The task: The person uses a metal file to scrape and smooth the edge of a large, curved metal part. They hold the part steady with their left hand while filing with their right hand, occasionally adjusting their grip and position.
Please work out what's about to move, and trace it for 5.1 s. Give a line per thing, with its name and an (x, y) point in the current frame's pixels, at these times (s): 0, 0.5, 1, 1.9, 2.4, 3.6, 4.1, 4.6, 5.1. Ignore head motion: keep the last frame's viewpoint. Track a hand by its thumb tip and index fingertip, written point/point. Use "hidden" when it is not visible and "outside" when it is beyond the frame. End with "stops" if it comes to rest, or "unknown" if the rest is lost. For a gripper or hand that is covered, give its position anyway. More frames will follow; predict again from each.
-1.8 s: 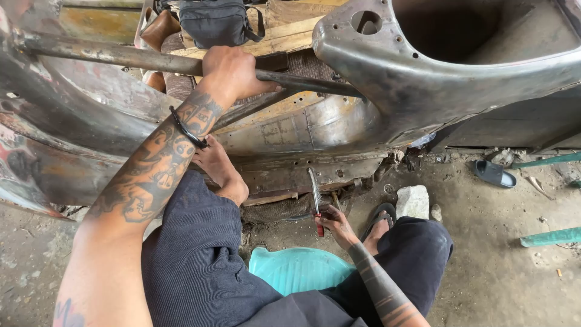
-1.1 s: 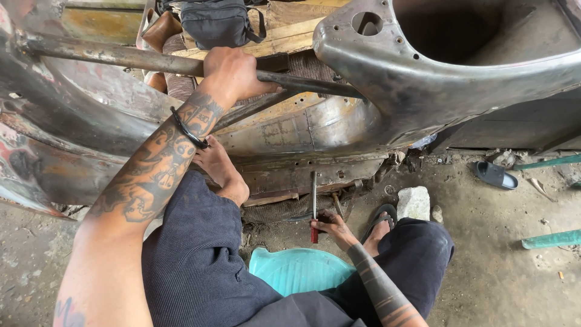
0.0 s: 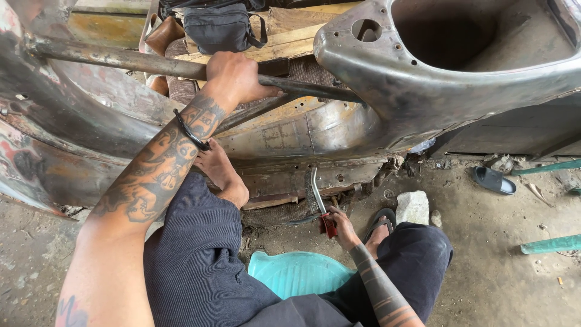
right hand: (329, 216)/(330, 205) (330, 217)/(326, 221) (329, 217)/(328, 221) (320, 219)/(318, 221) (329, 212)/(322, 214) (321, 219)/(324, 211) (321, 213)/(320, 220) stops

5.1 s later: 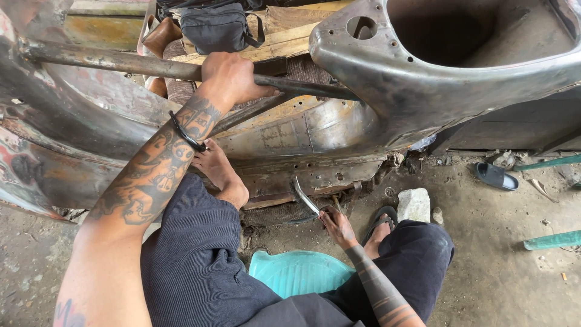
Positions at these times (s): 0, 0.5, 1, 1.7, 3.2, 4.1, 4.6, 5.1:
red-handled curved metal file tool: (313, 207) (317, 202) (311, 208) (319, 196) (382, 185) (398, 189) (389, 182) (392, 181)
right hand: (320, 212)/(320, 218) (323, 213)/(322, 209) (319, 215)/(319, 213) (326, 208)/(328, 200) (388, 198)/(389, 195) (407, 199)/(397, 198) (395, 192)/(390, 192) (392, 190)/(392, 191)

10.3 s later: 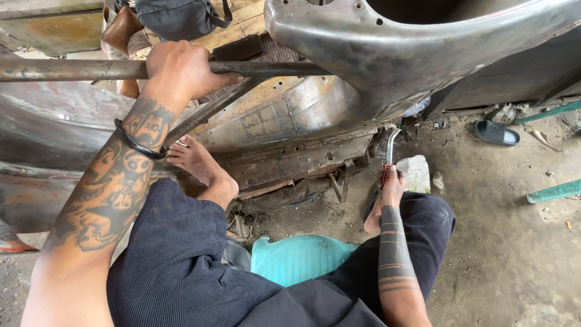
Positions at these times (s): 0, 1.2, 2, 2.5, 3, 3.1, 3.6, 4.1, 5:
right hand: (394, 166)/(390, 170) (385, 165)/(388, 156) stops

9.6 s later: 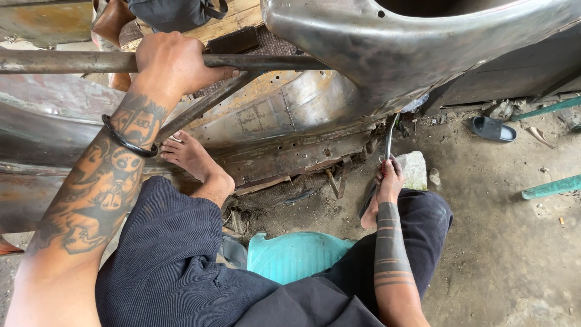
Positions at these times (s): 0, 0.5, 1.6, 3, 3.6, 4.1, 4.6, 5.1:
left hand: (243, 70)/(191, 66) (241, 72)/(189, 68) (241, 70)/(188, 71) (241, 70)/(189, 70) (241, 71)/(186, 72) (244, 71)/(191, 77) (200, 74)/(197, 65) (234, 124)/(174, 149)

